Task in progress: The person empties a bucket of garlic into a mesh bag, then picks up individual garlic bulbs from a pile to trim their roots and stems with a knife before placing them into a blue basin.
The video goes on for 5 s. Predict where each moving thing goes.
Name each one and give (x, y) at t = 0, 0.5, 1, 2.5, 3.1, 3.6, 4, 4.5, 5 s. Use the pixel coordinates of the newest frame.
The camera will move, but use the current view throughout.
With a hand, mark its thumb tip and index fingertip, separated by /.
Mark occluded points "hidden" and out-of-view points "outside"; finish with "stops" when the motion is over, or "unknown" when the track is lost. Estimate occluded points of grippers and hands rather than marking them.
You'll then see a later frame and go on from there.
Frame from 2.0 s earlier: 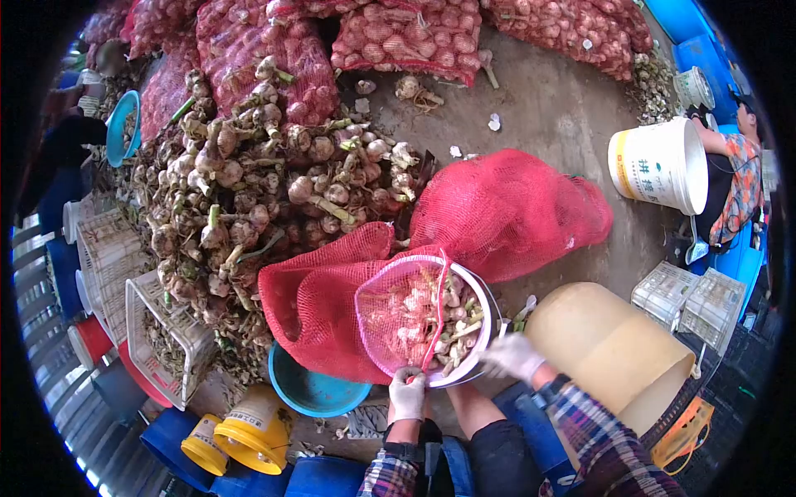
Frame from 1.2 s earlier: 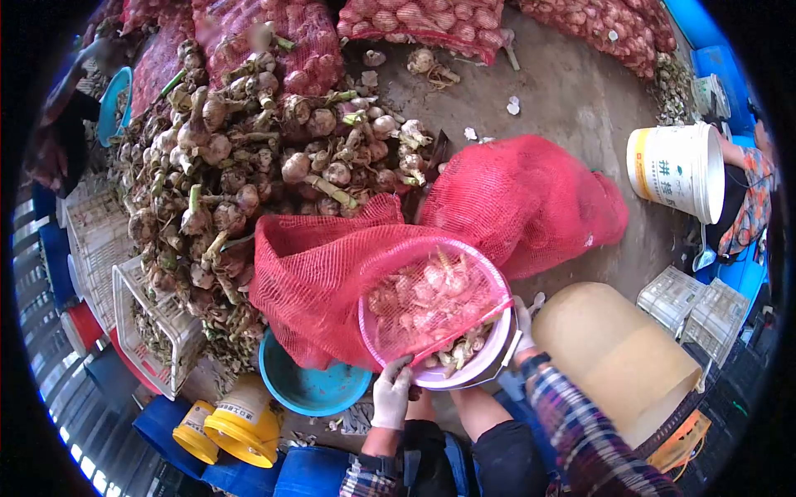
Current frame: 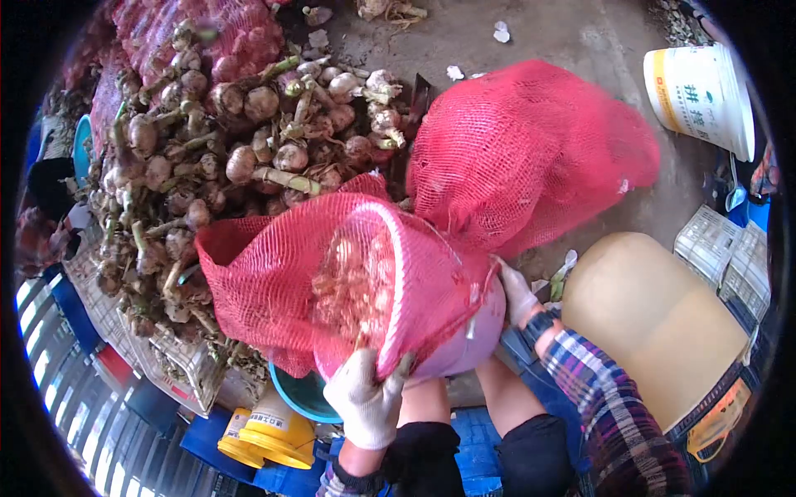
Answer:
purple plastic bucket: (410, 298) (526, 456) (516, 493) hidden (690, 448) (701, 457) hidden (485, 388) (356, 381)
red mesh bag with drawstring: (323, 280) (429, 363) (428, 378) (655, 416) (637, 340) (629, 348) (539, 285) (517, 272) (493, 260)
left hand: (408, 360)/(378, 375) outside outside unknown
right hand: (497, 260)/(480, 254) (633, 479)/(634, 459) outside/(615, 493) unknown

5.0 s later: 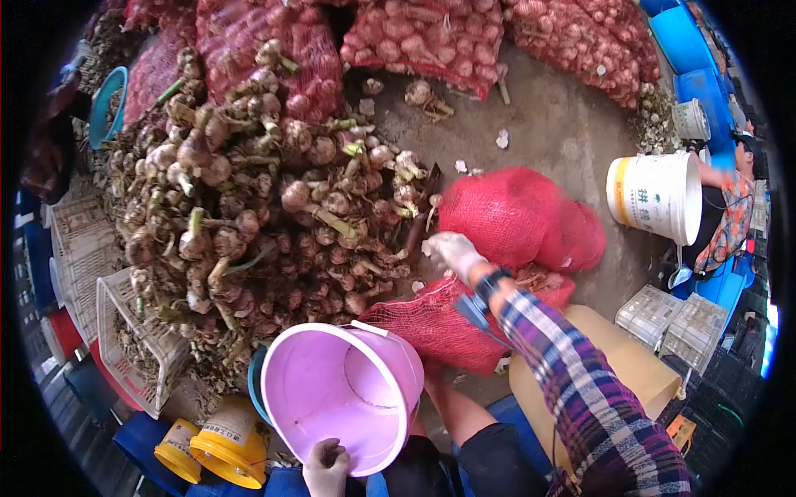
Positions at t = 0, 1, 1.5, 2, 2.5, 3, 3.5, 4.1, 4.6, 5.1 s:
purple plastic bucket: (345, 395) (342, 382) (404, 109) (483, 116) stops
filled dark red mesh bag: (520, 220) (549, 225) (532, 218) stops
broad-bladed knife: (424, 205) (504, 206) (475, 348) (561, 370) (585, 371) (529, 412) (477, 405) (385, 334) (425, 369) (425, 416)
blue plastic basin: (257, 379) (257, 379) (257, 379) (257, 379) (257, 379) (257, 379) (298, 390) (307, 437) (350, 384) (345, 391)
left hand: (344, 453)/(338, 442) (377, 465)/(371, 449) (436, 249)/(437, 225) (278, 378)/(267, 359) outside/(319, 494) outside/(280, 494) (309, 428)/(310, 425) (307, 449)/(308, 440) (336, 431)/(340, 422) (290, 365)/(282, 362)
right hand: (427, 249)/(423, 251) (503, 245)/(504, 250) (504, 390)/(497, 402) (572, 412)/(555, 417) (602, 407)/(581, 415) (545, 463)/(546, 445) (487, 448)/(494, 438) (396, 393)/(404, 381) (433, 419)/(442, 413) (439, 452)/(448, 447)

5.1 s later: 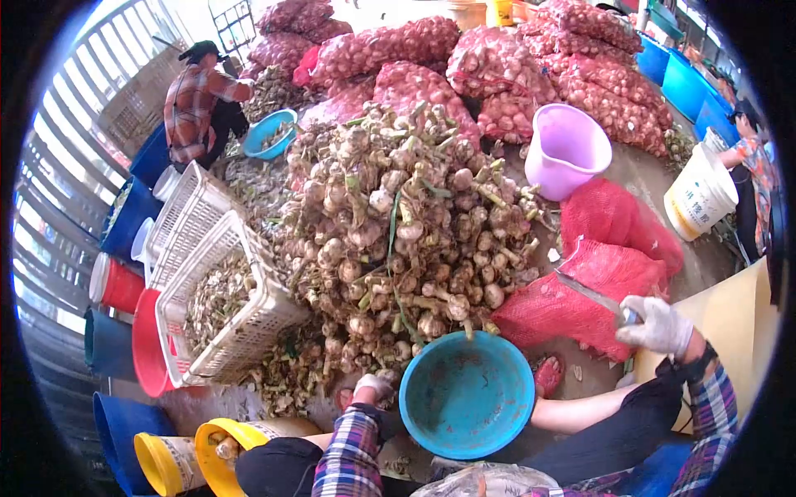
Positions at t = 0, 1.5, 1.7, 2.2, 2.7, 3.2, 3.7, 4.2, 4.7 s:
broad-bladed knife: (593, 296) (466, 394) (528, 324) (486, 355) (510, 323) (531, 318) (544, 299) (479, 375) (520, 325)
garlic bulb: hidden (457, 369) (475, 393) (464, 375) (502, 368) stops
garlic bulb: hidden hidden hidden hidden hidden (429, 297) (498, 366) (463, 351) (459, 364)
left hand: (395, 382)/(382, 386) (443, 354)/(462, 357) (488, 417)/(482, 369) (478, 397)/(489, 389) (452, 315)/(451, 293) (443, 299)/(444, 290) (494, 374)/(490, 335) (489, 369)/(479, 342) (493, 393)/(487, 359)
right hand: (621, 336)/(627, 325) (505, 384)/(507, 382) (551, 336)/(553, 344) (517, 363)/(518, 363) (529, 345)/(535, 345) (529, 340)/(535, 342) (525, 345)/(519, 339) (520, 378)/(520, 371) (543, 347)/(547, 348)

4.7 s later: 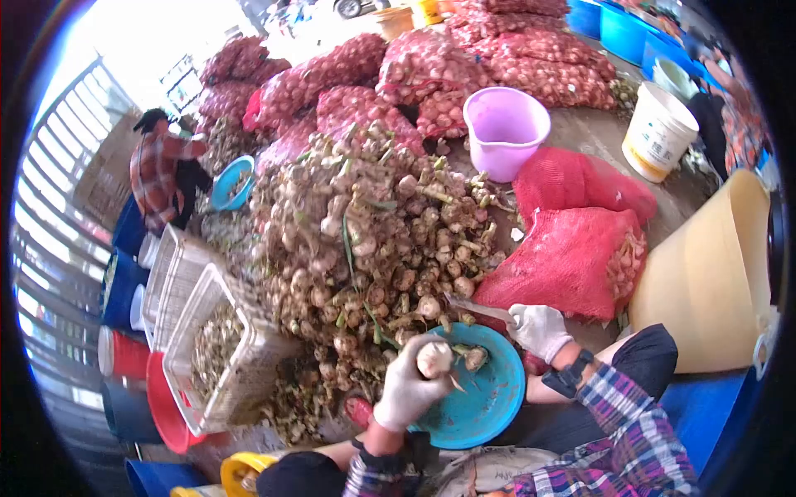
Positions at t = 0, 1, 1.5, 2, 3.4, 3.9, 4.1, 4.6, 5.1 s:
broad-bladed knife: (483, 309) (514, 308) (481, 293) (484, 288) (457, 319) (487, 301) (481, 297) (430, 352) (466, 315)
garlic bulb: (434, 359) (456, 358) (484, 372) stops
garlic bulb: hidden hidden (405, 338) (468, 349) (432, 386) (452, 329) stops
garlic bulb: hidden hidden hidden hidden hidden hidden (425, 321) (427, 338) (427, 371)
left hand: (457, 379)/(443, 348) (464, 391)/(471, 378) (412, 329)/(400, 331) (464, 379)/(438, 346) (452, 395)/(442, 368) (445, 334)/(430, 326) (438, 324)/(415, 315) (451, 355)/(426, 321) (462, 393)/(445, 355)
right hand: (511, 326)/(516, 326) (509, 315)/(513, 314) (497, 317)/(502, 313) (477, 326)/(470, 333) (485, 339)/(492, 336) (502, 323)/(510, 321) (502, 317)/(509, 315) (474, 353)/(475, 347) (503, 322)/(506, 324)

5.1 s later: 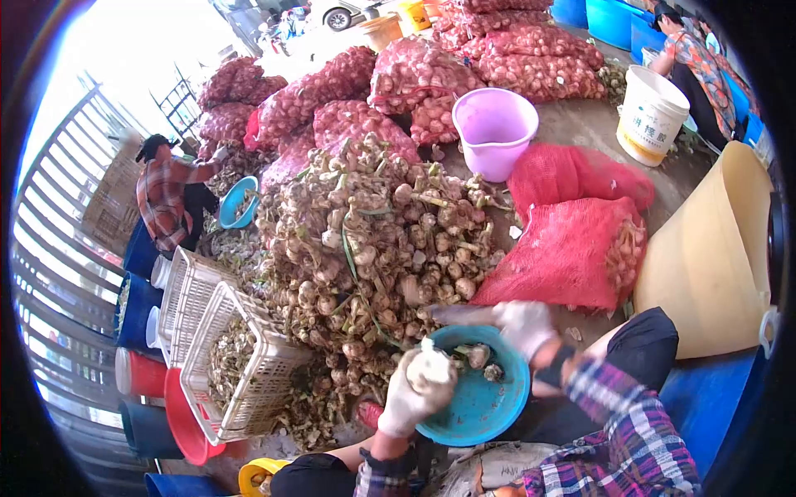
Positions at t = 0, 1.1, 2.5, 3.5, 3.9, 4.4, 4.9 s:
broad-bladed knife: (463, 314) (476, 283) (471, 308) (484, 281) (477, 276) (431, 385) (461, 312)
garlic bulb: (429, 370) (489, 373) stops
garlic bulb: hidden (436, 310) (430, 363) (466, 374) stops
garlic bulb: hidden hidden hidden (449, 326) (455, 339) (442, 359) (431, 369)
left hand: (457, 388)/(439, 352) (439, 311)/(436, 319) (452, 380)/(435, 350) (450, 320)/(438, 323) (466, 348)/(461, 323) (436, 358)/(439, 343) (443, 391)/(423, 351)
right hand: (499, 319)/(502, 321) (497, 306)/(503, 305) (503, 321)/(508, 321) (497, 302)/(503, 300) (465, 319)/(470, 318) (474, 369)/(475, 367) (490, 328)/(497, 327)

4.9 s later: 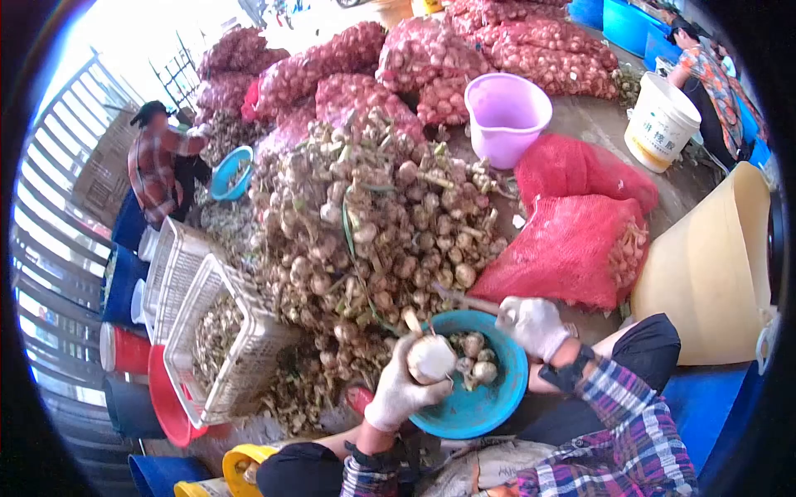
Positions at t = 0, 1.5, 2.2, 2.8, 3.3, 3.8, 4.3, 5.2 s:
broad-bladed knife: (468, 299) (438, 341) (471, 300) (463, 305) (461, 307) (465, 302) (423, 338) (495, 278)
garlic bulb: (430, 358) (452, 368) (452, 368) (452, 368) (452, 368) (452, 368) hidden hidden
garlic bulb: hidden (417, 328) (432, 361) (439, 346) (439, 346) (439, 346) hidden hidden
garlic bulb: hidden hidden hidden hidden (412, 315) (406, 313) (428, 316) (483, 350)
left hand: (451, 384)/(428, 339) (431, 337)/(425, 311) (451, 373)/(437, 349) (417, 323)/(409, 328) (412, 311)/(409, 325) (413, 317)/(404, 308) (447, 326)/(423, 293) (466, 371)/(468, 343)
right hand: (498, 318)/(504, 317) (476, 344)/(477, 337) (497, 312)/(503, 311) (493, 326)/(499, 322) (482, 325)/(490, 320) (483, 318)/(493, 318) (470, 332)/(470, 328) (514, 311)/(520, 310)

